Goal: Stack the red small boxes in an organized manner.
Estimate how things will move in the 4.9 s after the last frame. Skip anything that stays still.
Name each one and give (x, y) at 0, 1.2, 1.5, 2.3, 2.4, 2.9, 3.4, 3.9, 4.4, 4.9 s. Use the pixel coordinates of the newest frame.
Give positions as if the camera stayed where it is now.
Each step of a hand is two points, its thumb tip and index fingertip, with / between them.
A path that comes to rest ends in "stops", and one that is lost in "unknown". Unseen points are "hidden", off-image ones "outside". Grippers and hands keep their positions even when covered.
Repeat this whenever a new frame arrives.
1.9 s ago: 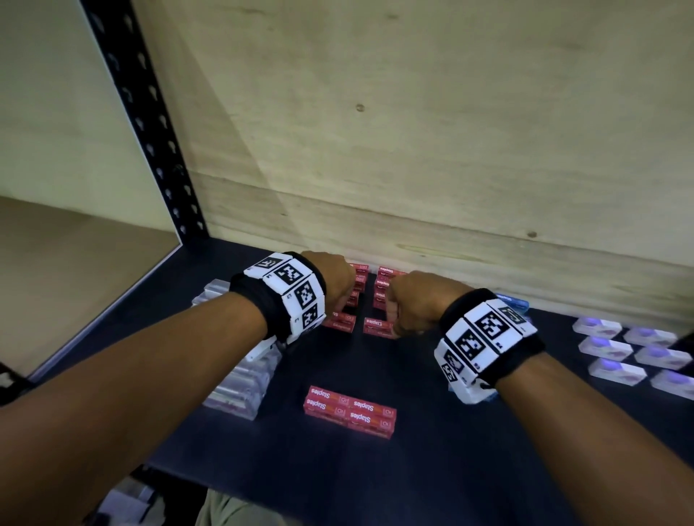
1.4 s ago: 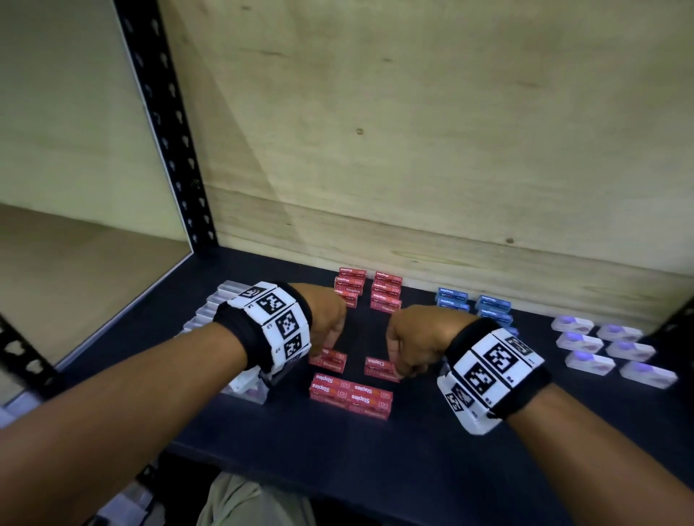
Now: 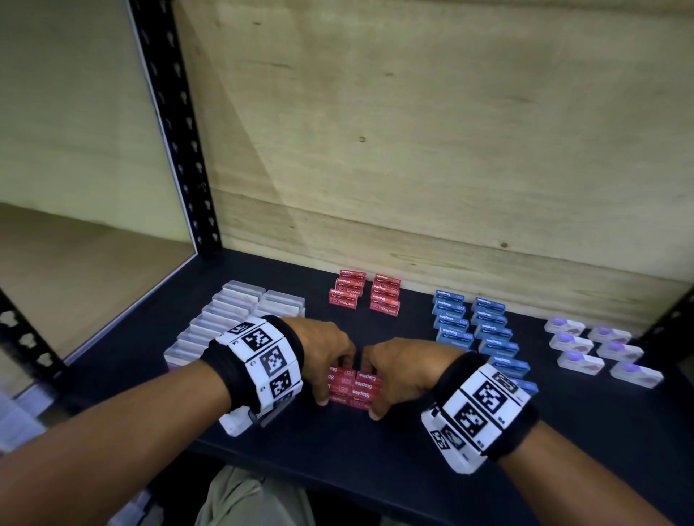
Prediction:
red staples box: (343, 298) (347, 300) (345, 300) (342, 329) (340, 337) (335, 361) (333, 362) (338, 365) stops
red staples box: (384, 306) (383, 304) (384, 305) (384, 336) (383, 343) (384, 370) (386, 377) (381, 376) (379, 373) (377, 372)
left hand: (326, 403)/(348, 369) (348, 307)/(347, 292) (333, 295)/(339, 286) (333, 317)/(342, 312) (328, 326)/(336, 322) (319, 356)/(328, 349) (324, 351)/(337, 352) (334, 359)/(344, 359) (340, 347)/(349, 344) (342, 284)/(346, 278)
right hand: (373, 417)/(364, 379) (393, 313)/(393, 298) (398, 308)/(398, 300) (399, 336)/(399, 330) (401, 345)/(400, 339) (403, 376)/(399, 371) (408, 361)/(395, 371) (391, 368)/(384, 374) (381, 359)/(378, 363) (396, 290)/(396, 285)

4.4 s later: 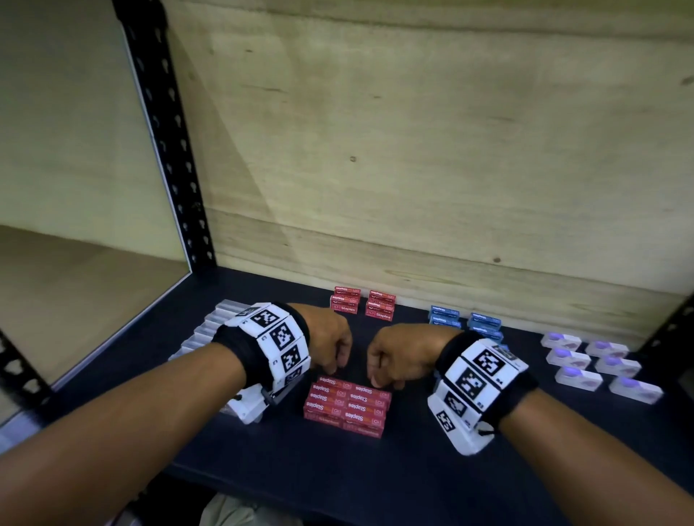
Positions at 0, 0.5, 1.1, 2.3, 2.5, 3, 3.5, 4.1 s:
red staples box: (344, 305) (344, 305) (346, 304) (335, 373) stops
red staples box: (380, 311) (378, 311) (378, 314) (377, 383) (380, 385) (378, 386) (370, 385) (367, 383)
left hand: (333, 367)/(343, 364) (336, 302)/(340, 296) (333, 298)/(340, 291) (320, 366)/(327, 360) (321, 369)/(326, 361) (326, 374)/(337, 369) (324, 381)/(335, 371) (324, 381)/(336, 372)
right hand: (375, 379)/(372, 383) (390, 307)/(391, 301) (391, 310)/(391, 300) (392, 389)/(392, 381) (394, 392)/(395, 385) (387, 397)/(380, 387) (383, 396)/(370, 386) (379, 393)/(364, 386)

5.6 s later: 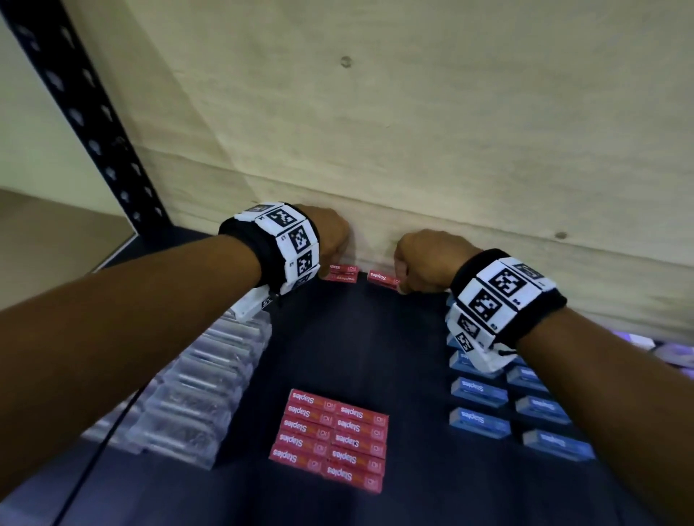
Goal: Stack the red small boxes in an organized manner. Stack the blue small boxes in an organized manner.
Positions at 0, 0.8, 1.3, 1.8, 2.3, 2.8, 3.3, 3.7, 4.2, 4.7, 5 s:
red staples box: (340, 273) (319, 371) (314, 398) (317, 400) stops
red staples box: (384, 281) (372, 380) (370, 409) stops
blue staples box: (479, 423) (479, 423) (479, 423) (479, 423) (479, 423) (482, 426) (489, 434) (503, 514) outside outside outside
blue staples box: (557, 445) (557, 445) (557, 445) (557, 445) (557, 445) (565, 454) (569, 454) outside outside outside outside
left hand: (324, 276)/(328, 263) (316, 348)/(322, 331) (293, 384)/(315, 380) (314, 387)/(327, 382) (393, 367)/(387, 355) (482, 427)/(475, 395) (472, 419)/(473, 409) (496, 513)/(497, 498) outside/(482, 519) outside/(485, 525) outside/(484, 523)
right hand: (401, 290)/(405, 278) (399, 381)/(393, 375) (390, 409)/(384, 406) (371, 404)/(366, 399) (473, 381)/(461, 372) (574, 449)/(569, 427) (580, 465)/(588, 455) outside outside outside outside

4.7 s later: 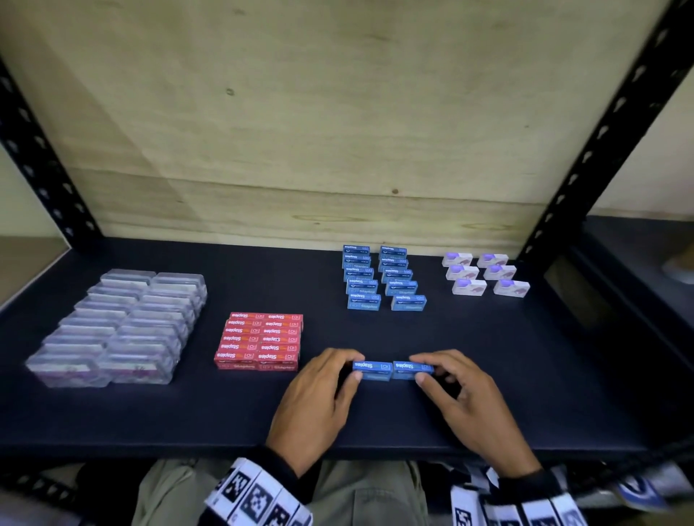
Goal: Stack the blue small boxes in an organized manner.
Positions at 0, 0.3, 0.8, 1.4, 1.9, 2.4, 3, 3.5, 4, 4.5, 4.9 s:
blue staples box: (363, 302) (363, 302) (363, 302) (363, 302) (365, 301) (356, 332) (355, 354) (361, 355) (374, 352) stops
blue staples box: (408, 303) (408, 303) (408, 303) (408, 303) (408, 303) (414, 334) (420, 356) (420, 356) (409, 353) stops
left hand: (360, 373)/(364, 360) (360, 373)/(365, 360) (372, 370)/(368, 339) (366, 294)/(364, 282) (358, 294)/(357, 290) (350, 325)/(348, 320) (348, 350)/(351, 343) (362, 383)/(363, 351) (373, 373)/(372, 350) (379, 375)/(375, 351) (383, 326)/(377, 302)
right hand: (418, 381)/(409, 366) (418, 381)/(409, 366) (433, 374)/(426, 347) (421, 298)/(417, 290) (424, 305)/(419, 297) (431, 337)/(426, 331) (440, 365)/(435, 354) (422, 389)/(408, 359) (412, 374)/(400, 358) (408, 375)/(394, 354) (417, 324)/(410, 304)

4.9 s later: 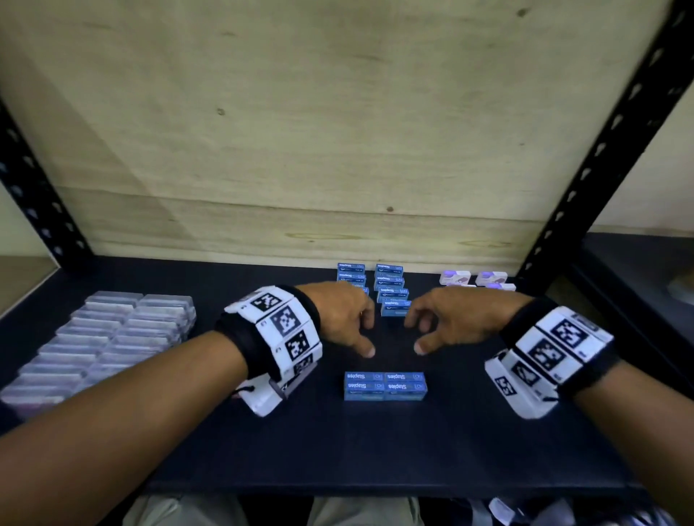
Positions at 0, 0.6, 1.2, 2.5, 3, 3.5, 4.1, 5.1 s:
blue staples box: (358, 307) (357, 307) (356, 322) (355, 369) (366, 368) (373, 368) (364, 367) (364, 367)
blue staples box: (395, 309) (397, 309) (398, 318) (410, 369) (405, 368) stops
blue staples box: (355, 294) (355, 294) (355, 294) (355, 294) (355, 294) (355, 294) (358, 292) (353, 320)
blue staples box: (393, 295) (393, 295) (393, 295) (393, 295) (393, 295) (393, 295) (393, 294) (396, 320)
left hand: (377, 352)/(371, 325) (350, 306)/(348, 295) (349, 326)/(348, 311) (357, 410)/(361, 363) (366, 405)/(365, 366) (376, 404)/(371, 369) (366, 296)/(361, 281) (345, 319)/(346, 311)
right hand: (412, 349)/(406, 326) (416, 310)/(412, 301) (418, 321)/(420, 316) (426, 412)/(401, 368) (409, 406)/(394, 368) (402, 407)/(388, 369) (405, 299)/(405, 287) (413, 321)/(409, 315)

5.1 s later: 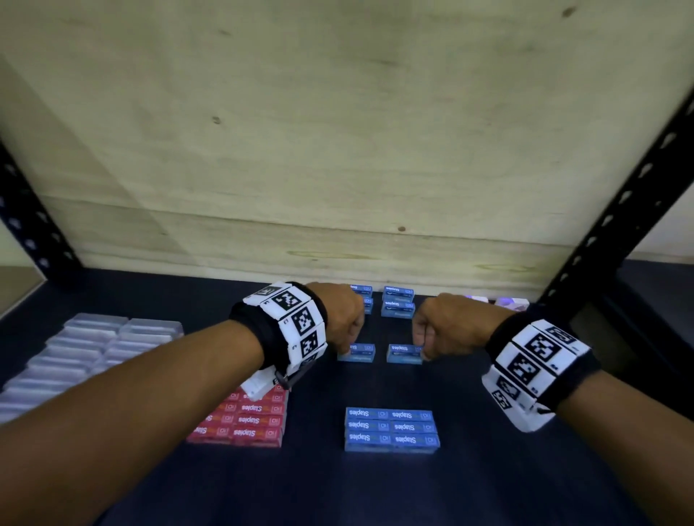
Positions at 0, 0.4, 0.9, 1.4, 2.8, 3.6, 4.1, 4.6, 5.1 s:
blue staples box: (357, 352) (356, 393) (356, 406) (368, 403) stops
blue staples box: (404, 354) (412, 393) (417, 406) (410, 404) stops
blue staples box: (363, 306) (363, 306) (363, 306) (363, 306) (359, 305) (355, 372) (357, 395) (365, 394) (369, 394)
blue staples box: (398, 309) (398, 309) (398, 309) (398, 309) (397, 309) (407, 375) (414, 394) (412, 396) (409, 396)
left hand: (348, 353)/(349, 342) (348, 390)/(350, 376) (349, 394)/(353, 393) (360, 398)/(364, 395) (353, 306)/(355, 294) (350, 371)/(352, 356) (345, 393)/(352, 386) (354, 387)/(356, 389) (359, 390)/(361, 388)
right hand: (424, 358)/(420, 350) (436, 398)/(429, 390) (440, 401)/(434, 407) (423, 403)/(420, 406) (411, 314)/(408, 304) (425, 379)/(422, 371) (435, 400)/(428, 392) (431, 390)/(428, 399) (422, 392)/(420, 399)

